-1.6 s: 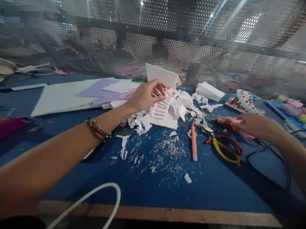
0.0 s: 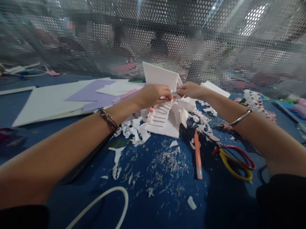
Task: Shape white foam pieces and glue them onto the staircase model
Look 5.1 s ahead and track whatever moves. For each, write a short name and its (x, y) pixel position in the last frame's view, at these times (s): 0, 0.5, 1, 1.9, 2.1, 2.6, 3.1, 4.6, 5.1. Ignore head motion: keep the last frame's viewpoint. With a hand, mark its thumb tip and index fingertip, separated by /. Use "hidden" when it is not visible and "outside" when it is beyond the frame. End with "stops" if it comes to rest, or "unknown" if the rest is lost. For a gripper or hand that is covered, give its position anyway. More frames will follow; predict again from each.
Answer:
left hand: (170, 101)/(170, 101) (171, 101)/(171, 102) (172, 101)/(171, 102) (171, 103)/(169, 103) (171, 104)/(170, 104) (173, 104)/(171, 105) (146, 99)/(145, 97) (69, 146)/(80, 127) (144, 212)/(143, 209)
right hand: (177, 92)/(177, 98) (177, 91)/(177, 97) (176, 92)/(177, 96) (175, 98)/(176, 101) (175, 99)/(175, 101) (176, 99)/(175, 101) (183, 94)/(184, 91) (236, 138)/(229, 139) (234, 132)/(227, 132)

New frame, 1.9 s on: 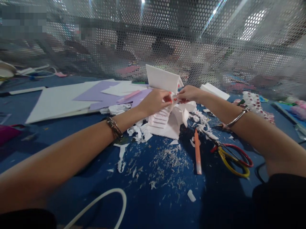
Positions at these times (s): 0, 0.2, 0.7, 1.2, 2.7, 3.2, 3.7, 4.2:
left hand: (172, 103)/(171, 103) (172, 103)/(171, 104) (174, 104)/(172, 105) (149, 99)/(148, 97) (78, 141)/(87, 125) (148, 199)/(146, 199) (163, 177)/(160, 174) (167, 177)/(159, 175)
right hand: (176, 99)/(177, 101) (176, 100)/(176, 101) (177, 100)/(176, 102) (184, 94)/(184, 92) (234, 137)/(227, 138) (232, 131)/(226, 131) (242, 129)/(235, 128) (223, 140)/(215, 139)

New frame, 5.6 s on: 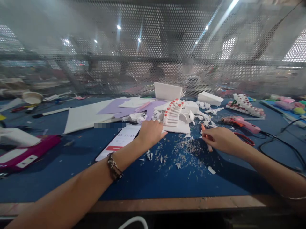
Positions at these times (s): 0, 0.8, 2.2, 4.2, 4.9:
left hand: (167, 132)/(159, 129) (183, 136)/(181, 136) (189, 151)/(191, 131) unknown
right hand: (205, 138)/(208, 143) (202, 136)/(199, 132) (202, 141)/(197, 134) (211, 128)/(206, 129) (200, 105)/(199, 102)

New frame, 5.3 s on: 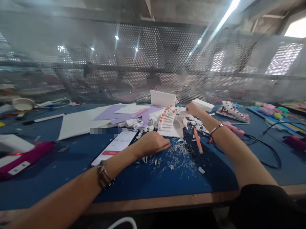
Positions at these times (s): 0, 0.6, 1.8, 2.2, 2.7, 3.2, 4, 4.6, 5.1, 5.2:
long white foam strip: (184, 114) (185, 86) (179, 144) (172, 149) (171, 151) (183, 144) (180, 149) stops
left hand: (170, 144)/(165, 145) (182, 167)/(175, 169) (173, 143)/(173, 125) (173, 140)/(175, 132) (173, 143)/(175, 132) (176, 154)/(184, 150) (178, 160)/(182, 150) (180, 164)/(177, 164) (183, 168)/(177, 163) (183, 169)/(177, 163)
right hand: (184, 111)/(184, 108) (192, 87)/(192, 87) (188, 155)/(178, 149) (189, 150)/(179, 146) (191, 151)/(185, 152) (196, 135)/(193, 135) (188, 165)/(186, 168) (183, 166)/(184, 167) (183, 164)/(184, 165) (183, 164)/(185, 165)

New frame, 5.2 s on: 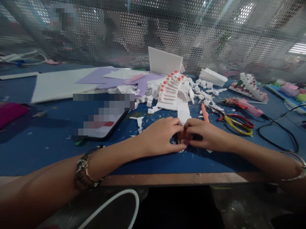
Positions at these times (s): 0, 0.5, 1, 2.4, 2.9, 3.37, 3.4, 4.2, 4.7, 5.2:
left hand: (187, 147)/(180, 140) (186, 149)/(180, 140) (187, 150)/(181, 138) (181, 150)/(178, 145) (180, 147)/(178, 150) (180, 153)/(179, 150) (180, 152)/(179, 149) (183, 145)/(181, 141) (180, 139)/(176, 141) (178, 139)/(179, 135)
right hand: (187, 142)/(189, 143) (189, 141)/(190, 143) (191, 142)/(191, 143) (186, 152)/(189, 146) (187, 154)/(187, 148) (186, 153)/(184, 151) (186, 153)/(184, 151) (187, 144)/(187, 146) (187, 142)/(188, 144) (189, 142)/(188, 142)

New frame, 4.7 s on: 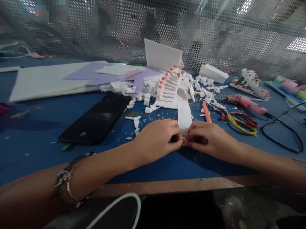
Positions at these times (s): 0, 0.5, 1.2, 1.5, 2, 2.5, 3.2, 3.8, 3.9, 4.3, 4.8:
long white foam strip: (185, 118) (185, 118) (185, 118) (184, 118) (184, 117) (186, 119) (174, 116) (191, 131) stops
left hand: (181, 140)/(177, 142) (179, 140)/(180, 136) (183, 145)/(182, 143) (182, 142)/(182, 142) (182, 140)/(182, 139) (184, 146)/(182, 142) (187, 139)/(182, 138) (190, 129)/(188, 129) (191, 129)/(189, 130) (191, 127)/(188, 129) (189, 127)/(189, 128)
right hand: (189, 144)/(190, 145) (191, 144)/(189, 144) (191, 143)/(190, 146) (190, 142)/(189, 144) (189, 140)/(189, 142) (191, 144)/(189, 143) (191, 136)/(191, 137) (196, 129)/(193, 127) (196, 129)/(193, 128) (194, 132)/(189, 124) (198, 129)/(189, 126)

